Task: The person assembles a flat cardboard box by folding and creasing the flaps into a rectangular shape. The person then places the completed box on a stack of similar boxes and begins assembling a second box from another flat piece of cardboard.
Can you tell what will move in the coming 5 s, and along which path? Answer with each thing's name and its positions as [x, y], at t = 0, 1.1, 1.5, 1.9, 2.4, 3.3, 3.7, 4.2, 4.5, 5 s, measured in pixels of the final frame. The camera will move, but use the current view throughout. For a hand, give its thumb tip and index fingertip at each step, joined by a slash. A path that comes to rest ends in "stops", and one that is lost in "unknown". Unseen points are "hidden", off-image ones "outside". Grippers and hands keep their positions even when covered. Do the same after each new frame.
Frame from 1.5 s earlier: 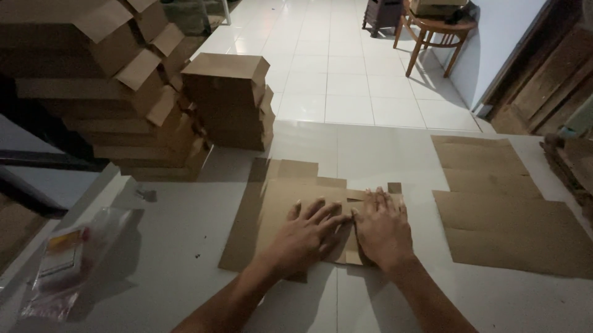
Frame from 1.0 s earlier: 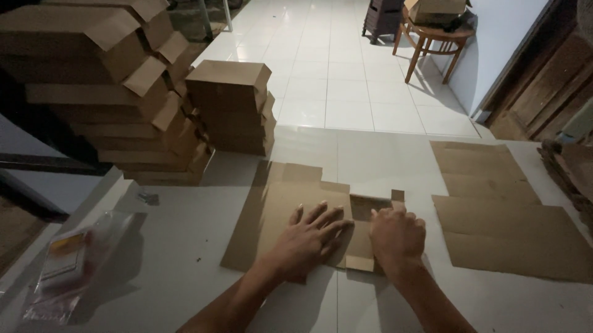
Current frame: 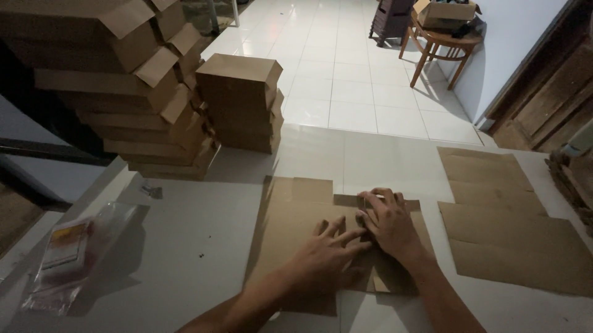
brown cardboard folding box: [334, 240] [339, 238] [340, 236] [339, 233] [338, 233] [343, 240] [345, 238] [345, 238] [347, 236] [349, 235]
left hand: [366, 271]/[374, 243] [348, 232]/[342, 204] [347, 228]/[340, 200] [345, 224]/[338, 198] [344, 229]/[331, 206] [312, 207]/[315, 201] [322, 223]/[324, 218] [325, 219]/[328, 201] [330, 219]/[322, 194] [327, 221]/[320, 193]
right hand: [362, 213]/[362, 195] [347, 224]/[348, 206] [353, 223]/[357, 204] [353, 224]/[361, 223] [351, 219]/[346, 201] [353, 224]/[355, 206] [330, 224]/[325, 201] [327, 223]/[324, 199] [327, 223]/[328, 195] [330, 223]/[335, 198]

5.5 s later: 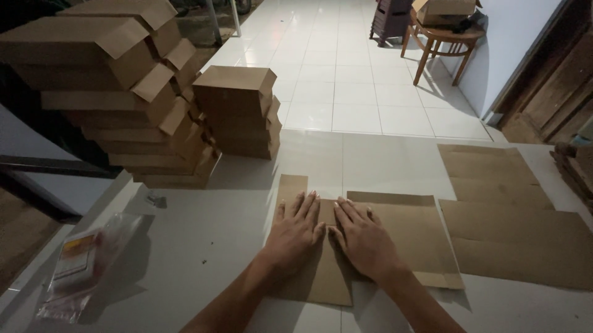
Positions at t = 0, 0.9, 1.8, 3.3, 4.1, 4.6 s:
left hand: [327, 225]/[319, 198] [331, 226]/[322, 198] [325, 231]/[307, 178] [299, 195]/[301, 208] [317, 229]/[297, 204] [313, 226]/[284, 205]
right hand: [330, 229]/[334, 203] [340, 228]/[345, 225] [344, 217]/[342, 205] [341, 219]/[339, 199] stops

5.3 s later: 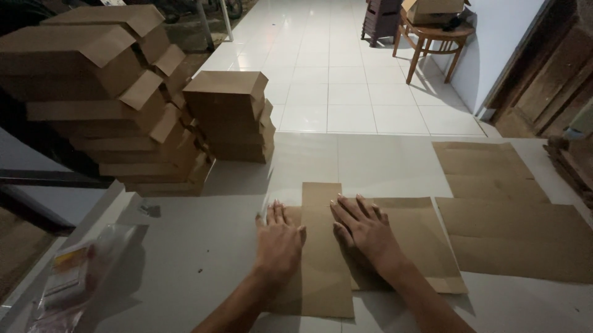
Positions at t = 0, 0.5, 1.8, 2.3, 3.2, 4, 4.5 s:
brown cardboard folding box: [352, 247] [351, 247] [352, 247] [351, 222] [360, 216] [366, 210] [368, 204]
left hand: [304, 228]/[285, 207] [303, 231]/[294, 205] [314, 230]/[298, 202] [322, 231]/[309, 222] [336, 230]/[302, 206] [329, 216]/[320, 188] [344, 256]/[364, 221]
right hand: [336, 227]/[333, 202] [335, 229]/[332, 203] [336, 226]/[333, 202] [371, 215]/[371, 201] [402, 235]/[406, 198] [413, 198]/[426, 173] [420, 194]/[428, 184]

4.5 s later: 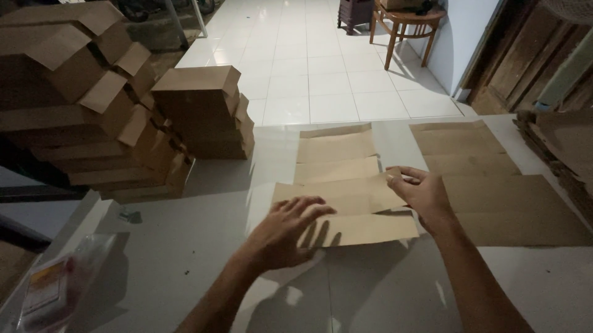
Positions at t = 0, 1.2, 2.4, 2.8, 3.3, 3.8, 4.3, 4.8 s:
brown cardboard folding box: [339, 192] [339, 178] [340, 174] [337, 172] [334, 182] stops
left hand: [317, 246]/[334, 210] [296, 195]/[293, 175] [308, 186]/[309, 183] [307, 196]/[306, 172] [308, 186]/[301, 183] [305, 186]/[290, 173] [307, 188]/[303, 184] [306, 188]/[303, 181]
right hand: [389, 179]/[397, 169] [374, 195]/[378, 167] [385, 190]/[387, 164] [368, 174]/[383, 166] [363, 177]/[374, 174] [362, 182]/[382, 165] [365, 182]/[370, 179] [363, 183]/[371, 173]

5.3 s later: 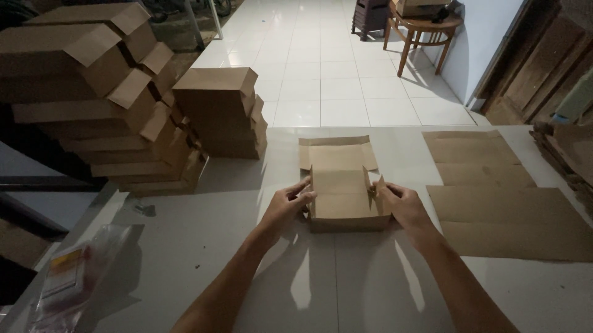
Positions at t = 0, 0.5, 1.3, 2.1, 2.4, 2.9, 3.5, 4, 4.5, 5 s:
brown cardboard folding box: [343, 189] [346, 183] [340, 186] [339, 200] [337, 201] [338, 194] stops
left hand: [320, 192]/[311, 179] [318, 194]/[311, 178] [304, 186]/[304, 172] [302, 189]/[308, 169] [306, 200]/[296, 167] [297, 204]/[290, 165] [296, 194]/[294, 167] [284, 199]/[291, 166] [295, 195]/[296, 175] [302, 199]/[300, 176]
right hand: [375, 192]/[378, 187] [368, 179]/[373, 180] [378, 181]/[382, 169] [369, 192]/[373, 177] [360, 195]/[367, 169] [365, 192]/[372, 173] [368, 191]/[375, 173] [369, 189]/[376, 169] [368, 188]/[376, 170] [360, 193]/[368, 172]

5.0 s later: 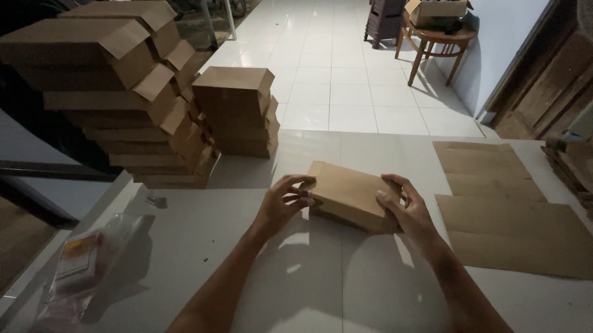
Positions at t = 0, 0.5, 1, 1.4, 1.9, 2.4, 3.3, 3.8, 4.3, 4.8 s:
brown cardboard folding box: [350, 196] [351, 195] [353, 194] [349, 190] [345, 189] [343, 189] [345, 183] stops
left hand: [315, 201]/[313, 178] [314, 197]/[314, 177] [314, 193]/[314, 175] [336, 206]/[316, 168] [347, 229]/[333, 178] [349, 231]/[330, 179] [319, 191]/[317, 174] [320, 191]/[317, 169] [328, 197]/[326, 171] [318, 191]/[323, 168]
right hand: [374, 198]/[382, 178] [379, 194]/[387, 177] [379, 196]/[390, 178] [366, 196]/[376, 177] [365, 219]/[357, 187] [357, 220]/[358, 190] [368, 196]/[371, 178] [364, 198]/[371, 175] [368, 198]/[370, 173] [369, 198]/[369, 174]

